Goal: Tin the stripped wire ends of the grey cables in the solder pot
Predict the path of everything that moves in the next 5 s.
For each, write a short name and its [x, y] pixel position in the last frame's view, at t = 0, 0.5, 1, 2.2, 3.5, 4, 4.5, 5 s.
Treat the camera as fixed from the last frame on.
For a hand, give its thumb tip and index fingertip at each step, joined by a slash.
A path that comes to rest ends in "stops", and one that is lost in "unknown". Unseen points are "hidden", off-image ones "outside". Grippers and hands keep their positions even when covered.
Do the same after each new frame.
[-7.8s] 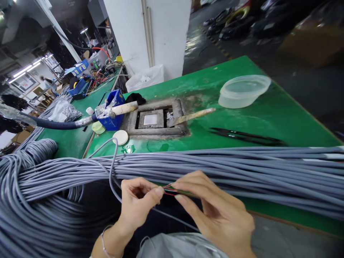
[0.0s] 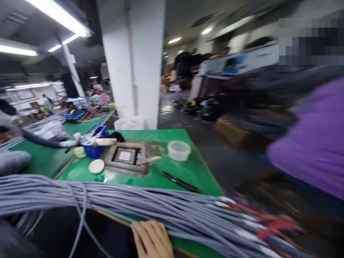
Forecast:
right hand: [139, 227]/[131, 224] [130, 234]/[131, 236] outside outside/[126, 248] outside outside/[115, 253] outside/[110, 253] outside

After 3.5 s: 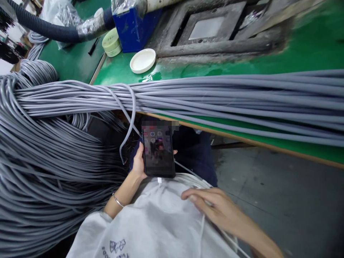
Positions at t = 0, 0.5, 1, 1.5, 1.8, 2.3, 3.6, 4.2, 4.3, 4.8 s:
black smartphone: [159, 149] [163, 156] [166, 160] [163, 155] [163, 160] [164, 160] [165, 161] stops
left hand: [140, 142]/[167, 143] [146, 148]/[163, 146] [151, 151]/[163, 148] [144, 145]/[171, 149] [146, 147]/[163, 152] [146, 148]/[170, 155] [148, 150]/[165, 152] [152, 153]/[159, 156] [152, 154]/[159, 156] [155, 161]/[159, 162]
right hand: [183, 192]/[180, 201] [168, 162]/[165, 145] [166, 158]/[159, 144] [196, 191]/[189, 198] [187, 178]/[176, 164] [180, 185]/[166, 180] [179, 162]/[177, 148] [175, 161]/[169, 153] [177, 159]/[171, 150] [170, 153]/[163, 138]

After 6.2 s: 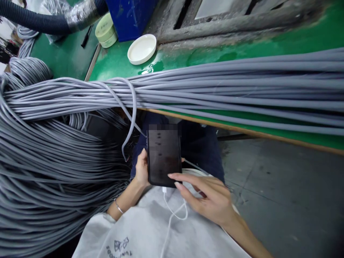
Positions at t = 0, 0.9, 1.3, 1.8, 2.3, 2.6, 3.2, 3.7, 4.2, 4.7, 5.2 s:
left hand: [146, 147]/[163, 150] [147, 144]/[164, 148] [148, 146]/[164, 149] [150, 148]/[161, 154] [150, 146]/[164, 152] [148, 144]/[165, 147] [146, 146]/[161, 144] [144, 148]/[164, 145] [145, 147]/[170, 148] [146, 147]/[164, 144] [146, 146]/[166, 147]
right hand: [179, 178]/[172, 176] [175, 176]/[167, 172] [172, 177]/[164, 175] [172, 167]/[166, 155] [181, 165]/[175, 156] [186, 168]/[181, 161] [172, 184]/[163, 182] [172, 187]/[165, 187] [175, 181]/[168, 181] [168, 181]/[160, 174] [171, 178]/[164, 174]

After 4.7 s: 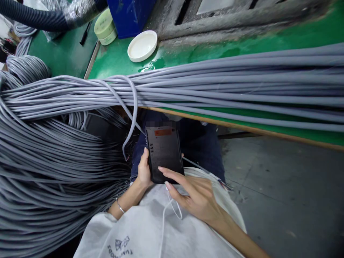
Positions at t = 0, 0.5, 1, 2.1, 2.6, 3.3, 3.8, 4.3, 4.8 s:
black smartphone: [164, 154] [164, 154] [164, 154] [164, 156] [168, 158] [164, 158] [139, 158] [132, 175] [136, 182]
left hand: [146, 146]/[165, 143] [147, 145]/[167, 146] [146, 148]/[160, 145] [146, 148]/[161, 149] [152, 152]/[160, 153] [147, 152]/[159, 156] [145, 163]/[138, 148] [139, 175]/[138, 166] [142, 182]/[142, 176]
right hand: [169, 180]/[162, 173] [173, 178]/[165, 173] [173, 176]/[165, 173] [185, 169]/[178, 159] [177, 159]/[173, 144] [195, 161]/[189, 156] [153, 156]/[156, 156] [133, 174]/[133, 169] [133, 173]/[134, 167]

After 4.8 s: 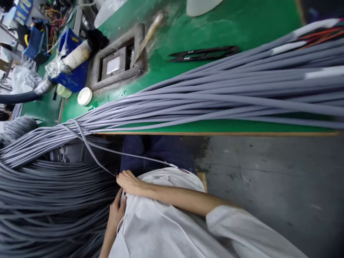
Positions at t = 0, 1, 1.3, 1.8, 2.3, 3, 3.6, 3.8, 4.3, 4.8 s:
grey cable with stripped coloured wire ends: [95, 159] [95, 159] [95, 159] [95, 159] [109, 173] [86, 168] [86, 168] [87, 169] [86, 170] [90, 167]
left hand: [125, 195]/[127, 190] [124, 104]/[124, 102] [111, 95]/[116, 92] [105, 116]/[110, 112] [93, 132]/[104, 127] [111, 141]/[117, 143] [108, 143]/[116, 150] [110, 141]/[116, 149] [114, 142]/[120, 145] [112, 139]/[120, 142]
right hand: [119, 189]/[119, 184] [139, 144]/[136, 150] [148, 113]/[146, 112] [179, 80]/[166, 101] [105, 156]/[113, 167] [114, 131]/[111, 132] [104, 135]/[114, 144] [112, 137]/[113, 145] [112, 136]/[114, 144] [114, 139]/[111, 144]

